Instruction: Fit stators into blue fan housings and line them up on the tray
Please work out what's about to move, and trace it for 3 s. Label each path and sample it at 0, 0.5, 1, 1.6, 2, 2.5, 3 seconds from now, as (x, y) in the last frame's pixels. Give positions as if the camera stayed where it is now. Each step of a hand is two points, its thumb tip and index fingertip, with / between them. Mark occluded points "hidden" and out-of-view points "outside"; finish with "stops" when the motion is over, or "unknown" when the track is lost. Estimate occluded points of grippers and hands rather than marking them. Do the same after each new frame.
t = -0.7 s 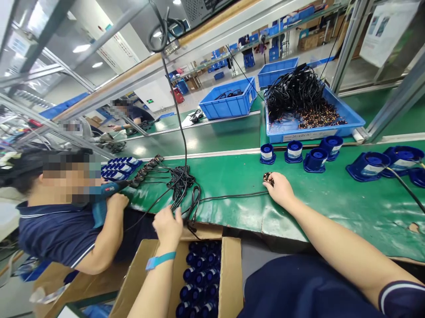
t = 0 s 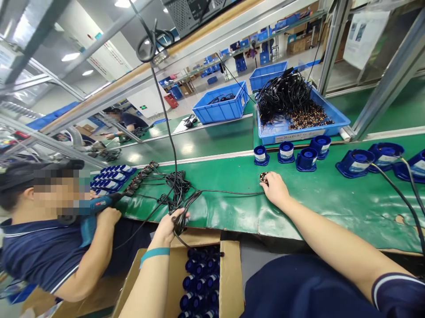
copper-wound stator with black cable: (264, 178) (285, 152) (277, 174) (278, 174) (279, 176) (284, 165) (277, 171)
blue fan housing: (261, 155) (261, 155) (261, 155) (260, 163) (262, 167) (266, 166) (271, 171)
left hand: (187, 208)/(187, 212) (200, 221)/(198, 213) (272, 207)/(274, 201) (263, 168)/(261, 167) (270, 172)/(256, 158) (271, 171)/(262, 159) (275, 173)/(270, 163)
right hand: (262, 182)/(262, 181) (281, 160)/(282, 159) (275, 180)/(275, 178) (275, 178)/(276, 178) (276, 178)/(278, 166) (278, 171)/(284, 155) (274, 176)/(278, 160)

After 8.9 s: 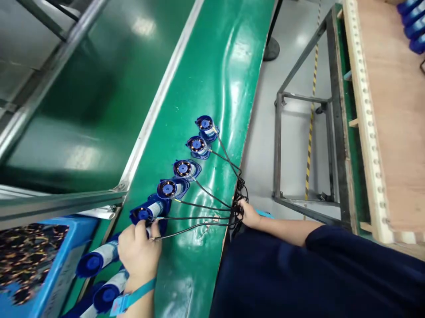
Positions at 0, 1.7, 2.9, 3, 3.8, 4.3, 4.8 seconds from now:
blue fan housing: (151, 230) (373, 54) (361, 21) (372, 26) (413, 60) outside outside
blue fan housing with stator and cable: (149, 211) (348, 129) (409, 3) (420, 11) (415, 68) outside (414, 60)
left hand: (157, 221)/(148, 220) (357, 110)/(337, 66) outside/(385, 3) (415, 5)/(398, 8) (410, 61)/outside (409, 60)/outside outside
right hand: (237, 214)/(237, 209) (282, 244)/(276, 236) outside outside outside outside outside

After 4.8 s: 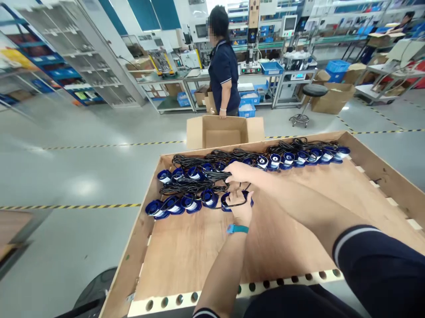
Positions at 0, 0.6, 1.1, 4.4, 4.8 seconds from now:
left hand: (251, 192)/(240, 188) (229, 199)/(221, 192) (231, 206)/(232, 193) outside outside
right hand: (228, 181)/(230, 177) (241, 211)/(237, 193) (235, 205)/(235, 190) outside outside

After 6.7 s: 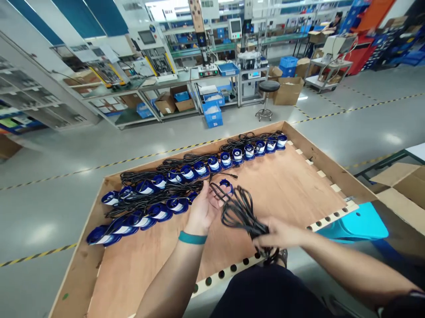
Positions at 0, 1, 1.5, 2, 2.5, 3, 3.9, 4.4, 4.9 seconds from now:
pair of blue fan housings with cables: outside outside outside outside outside outside (245, 178) (253, 173) (253, 173)
left hand: (207, 182)/(219, 187) (219, 193)/(215, 183) unknown
right hand: (253, 242)/(257, 240) (214, 176)/(214, 171) outside outside outside outside (244, 182)/(239, 171) (270, 258)/(264, 239) (286, 202)/(284, 195)

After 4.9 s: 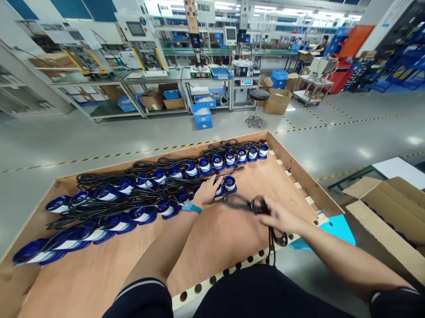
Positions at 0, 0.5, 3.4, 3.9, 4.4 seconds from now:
left hand: (223, 196)/(223, 176) (234, 201)/(230, 182) unknown
right hand: (256, 219)/(256, 210) (226, 162)/(221, 155) unknown

